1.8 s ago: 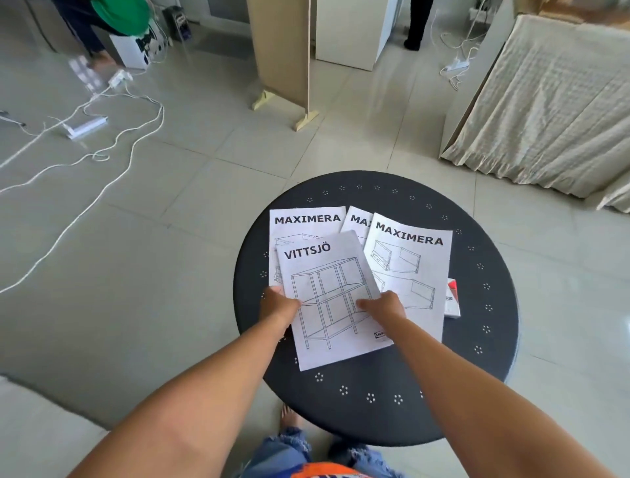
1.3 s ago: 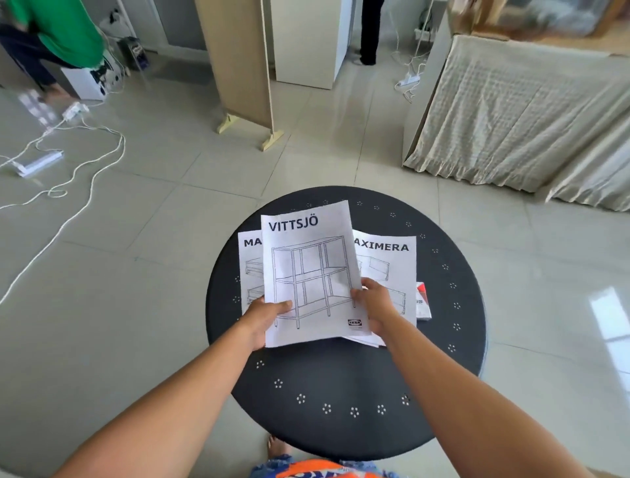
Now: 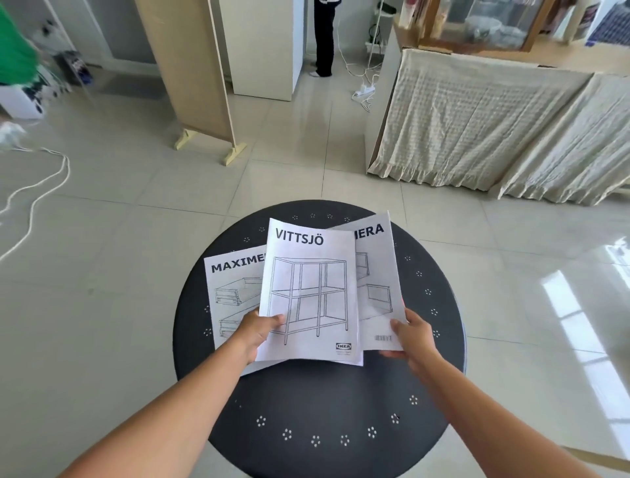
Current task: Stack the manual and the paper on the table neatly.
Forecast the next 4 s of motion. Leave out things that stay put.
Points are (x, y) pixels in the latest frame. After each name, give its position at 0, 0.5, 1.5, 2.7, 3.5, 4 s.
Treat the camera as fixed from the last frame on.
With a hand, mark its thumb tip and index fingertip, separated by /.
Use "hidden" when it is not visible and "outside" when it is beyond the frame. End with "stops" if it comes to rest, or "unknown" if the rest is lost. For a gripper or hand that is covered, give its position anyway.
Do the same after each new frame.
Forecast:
VITTSJÖ manual: (309, 292) (300, 276) (246, 298) (246, 281) (193, 314) (225, 296)
MAXIMERA manual: (372, 284) (315, 281) (181, 276) (177, 274) (114, 320) (154, 288)
MAXIMERA manual: (300, 257) (300, 257) (326, 297) hidden hidden hidden
MAXIMERA manual: (236, 296) (236, 296) hidden hidden (247, 306) (267, 285)
left hand: (287, 318)/(282, 312) (281, 303)/(278, 304) (232, 321)/(233, 316) (234, 310)/(234, 303) (177, 345)/(179, 337) (202, 324)/(203, 323)
right hand: (393, 324)/(390, 308) (348, 320)/(335, 308) (339, 325)/(360, 322) (310, 297)/(290, 289) (273, 324)/(297, 312) (306, 295)/(299, 287)

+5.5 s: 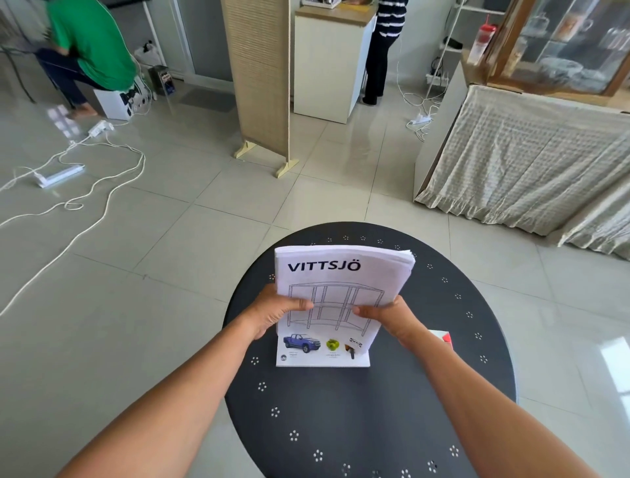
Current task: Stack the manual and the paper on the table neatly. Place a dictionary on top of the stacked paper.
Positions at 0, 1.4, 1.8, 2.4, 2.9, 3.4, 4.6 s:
VITTSJÖ manual: (335, 301) (288, 283) (264, 292) (253, 296) (249, 283) (264, 272) (361, 245)
Thai visual dictionary: (323, 347) (323, 347) (327, 311) (323, 312) (336, 299) (349, 265) (357, 295)
left hand: (315, 309)/(312, 288) (273, 312)/(267, 305) (249, 326)/(245, 314) (237, 329)/(235, 318) (233, 313)/(232, 298) (253, 300)/(249, 290) (321, 293)/(321, 279)
right hand: (352, 315)/(353, 295) (332, 278)/(326, 292) (330, 324)/(374, 327) (336, 328)/(353, 329) (368, 302)/(365, 296) (386, 274)/(385, 268) (387, 318)/(390, 296)

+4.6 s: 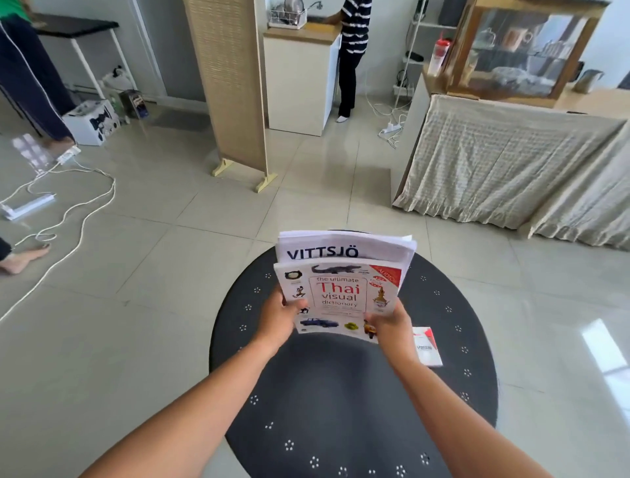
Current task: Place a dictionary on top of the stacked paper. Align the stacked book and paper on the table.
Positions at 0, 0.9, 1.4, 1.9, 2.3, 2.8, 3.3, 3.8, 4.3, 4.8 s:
VITTSJÖ manual: (340, 251) (349, 284) (351, 291) (330, 252) (320, 274) stops
Thai visual dictionary: (338, 299) (347, 320) (349, 323) (330, 314) (319, 326) stops
small red and white box: (426, 346) (426, 346) (426, 346) (426, 346) (426, 346) (426, 346) (426, 346) (423, 345) (383, 354) (384, 358)
left hand: (305, 301)/(304, 287) (303, 331)/(302, 317) (300, 338)/(301, 330) (290, 335)/(285, 336) (284, 345)/(278, 349) (277, 346)/(270, 341) (319, 343)/(311, 314) (344, 358)/(331, 324) stops
right hand: (370, 319)/(371, 297) (383, 344)/(377, 329) (381, 346)/(377, 333) (365, 339)/(366, 336) (354, 348)/(354, 351) (350, 347)/(361, 346) (387, 334)/(393, 327) (414, 361)/(435, 345) (375, 369)/(398, 355) (370, 369)/(400, 357)

